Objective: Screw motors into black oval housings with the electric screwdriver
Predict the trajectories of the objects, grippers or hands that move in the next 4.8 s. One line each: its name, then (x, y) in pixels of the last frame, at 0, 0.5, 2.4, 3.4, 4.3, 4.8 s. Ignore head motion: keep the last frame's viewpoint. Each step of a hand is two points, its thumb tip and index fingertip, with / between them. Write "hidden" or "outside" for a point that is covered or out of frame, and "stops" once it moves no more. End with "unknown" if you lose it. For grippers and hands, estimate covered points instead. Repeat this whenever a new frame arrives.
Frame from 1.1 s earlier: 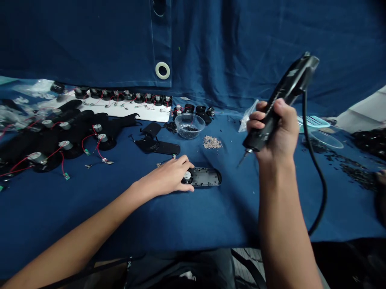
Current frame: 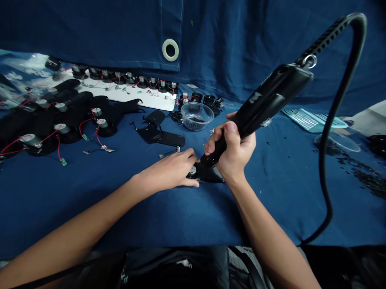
black electric screwdriver: (258, 111) (236, 116) (239, 118) (241, 118) (258, 146) (246, 152)
black oval housing with motor: (204, 173) (204, 174) (204, 174) (204, 173) (206, 173) (206, 158)
left hand: (198, 184)/(198, 164) (198, 185)/(199, 161) (198, 183)/(200, 158) (198, 184)/(198, 159) (196, 184)/(201, 162) (197, 164)/(199, 139)
right hand: (228, 121)/(229, 119) (200, 138)/(209, 131) (208, 140)/(205, 133) (216, 136)/(211, 133) (266, 135)/(261, 138) (245, 144)/(251, 155)

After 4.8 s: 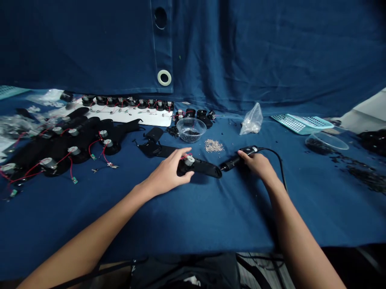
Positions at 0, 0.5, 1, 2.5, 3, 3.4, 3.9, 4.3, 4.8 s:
black electric screwdriver: (239, 159) (247, 160) stops
black oval housing with motor: (200, 167) (202, 167) (170, 175) (78, 165) stops
silver motor in round black mount: hidden (329, 171) (329, 171) hidden (323, 168) (307, 168) (206, 187) (201, 186) (201, 185)
black oval housing plate: (150, 149) (150, 149) (150, 149) (150, 149) (150, 149) (150, 149) (149, 139) (163, 181) (171, 193)
left hand: (192, 173)/(193, 151) (193, 164)/(195, 155) (158, 182)/(157, 163) (80, 176)/(57, 167) (83, 175)/(59, 167) (140, 164)/(136, 151) (141, 143)/(144, 136) (153, 172)/(152, 166) (169, 204)/(179, 188)
right hand: (237, 152)/(244, 161) (213, 175)/(210, 175) (216, 184)/(209, 167) unknown

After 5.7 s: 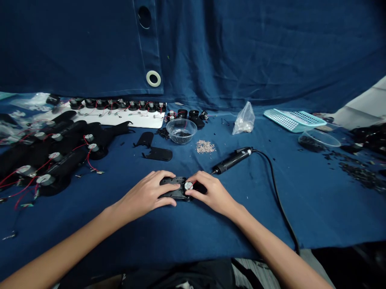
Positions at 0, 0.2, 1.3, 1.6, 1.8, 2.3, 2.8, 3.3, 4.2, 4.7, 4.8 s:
black electric screwdriver: (232, 161) (232, 161) (232, 161) (232, 161) (230, 160) (234, 155) (241, 145) (241, 145) (229, 160) stops
silver motor in round black mount: (189, 188) (189, 188) (190, 190) (178, 187) (178, 190) (178, 191) (178, 193) (178, 193) hidden hidden hidden
black oval housing plate: (173, 189) (173, 188) (176, 194) (202, 195) (201, 197) (201, 198) (206, 195) stops
left hand: (175, 202)/(179, 187) (175, 201)/(180, 186) (188, 192)/(198, 188) (186, 193)/(174, 186) (190, 203)/(182, 178) (191, 199)/(189, 176) (181, 143)/(180, 139) (184, 132)/(184, 134) (199, 184)/(208, 181) stops
right hand: (187, 193)/(188, 185) (187, 192)/(188, 185) (208, 166)/(213, 150) (228, 152)/(248, 150) (224, 153)/(249, 148) (232, 145)/(237, 148) (249, 130)/(247, 140) (248, 134)/(245, 146) (233, 146)/(231, 152) (230, 146)/(228, 153) (230, 147)/(228, 153)

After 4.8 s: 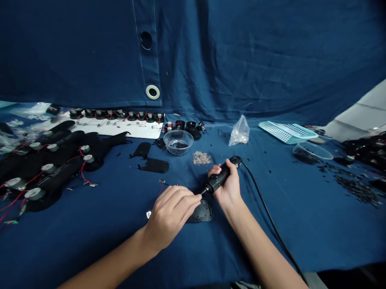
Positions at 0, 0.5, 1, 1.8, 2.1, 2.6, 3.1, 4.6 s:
black electric screwdriver: (222, 176) (220, 178) (221, 180) (219, 180) (219, 180) (232, 169) (227, 170) (227, 173)
black oval housing plate: (201, 212) (201, 212) (201, 212) (201, 212) (201, 212) (194, 213) (194, 212) (185, 210)
left hand: (193, 202)/(201, 200) (193, 203)/(199, 202) (197, 203)/(196, 192) (193, 201)/(192, 207) (194, 202)/(192, 209) (181, 207)/(181, 191) (177, 224)/(179, 197) (178, 211)/(175, 203)
right hand: (225, 161)/(223, 166) (223, 163)/(222, 169) (224, 163)/(224, 170) (221, 164)/(222, 171) (221, 163)/(221, 170) (233, 160)/(234, 162) (227, 160)/(230, 173) (172, 223)/(178, 201)

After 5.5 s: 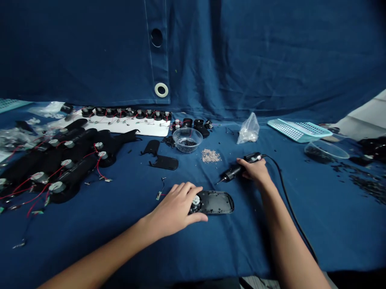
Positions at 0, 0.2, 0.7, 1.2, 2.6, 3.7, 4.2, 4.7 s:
black electric screwdriver: (273, 153) (281, 149) (282, 136) (238, 144) (219, 147) hidden hidden (220, 147)
silver motor in round black mount: (195, 201) (195, 202) (196, 189) stops
black oval housing plate: (218, 202) (217, 203) (216, 189) (215, 189) (213, 190) stops
left hand: (207, 218)/(205, 189) (204, 213)/(204, 189) (204, 200)/(202, 180) (204, 200)/(201, 180) (204, 200)/(198, 182) (201, 200)/(199, 180) stops

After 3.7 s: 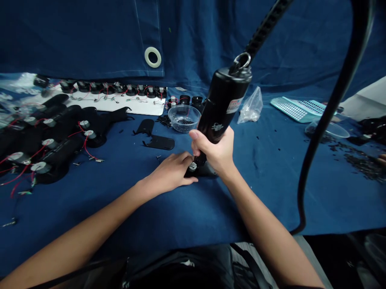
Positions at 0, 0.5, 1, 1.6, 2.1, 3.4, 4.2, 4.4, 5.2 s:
black electric screwdriver: hidden hidden (221, 114) (222, 113) hidden (251, 141) (244, 143) stops
silver motor in round black mount: (192, 167) (192, 168) (192, 168) (192, 167) (192, 167) (188, 168) (180, 158) (182, 156) (177, 149)
black oval housing plate: (207, 170) (207, 170) (207, 170) (208, 169) (210, 168) (208, 170) (206, 161) (205, 166) (198, 163)
left hand: (197, 179)/(196, 160) (197, 179)/(196, 159) (197, 180)/(197, 158) (197, 180)/(199, 157) (197, 180)/(198, 159) (189, 181)/(196, 161) (181, 166)/(186, 145) (179, 155)/(181, 142) (180, 155)/(173, 137)

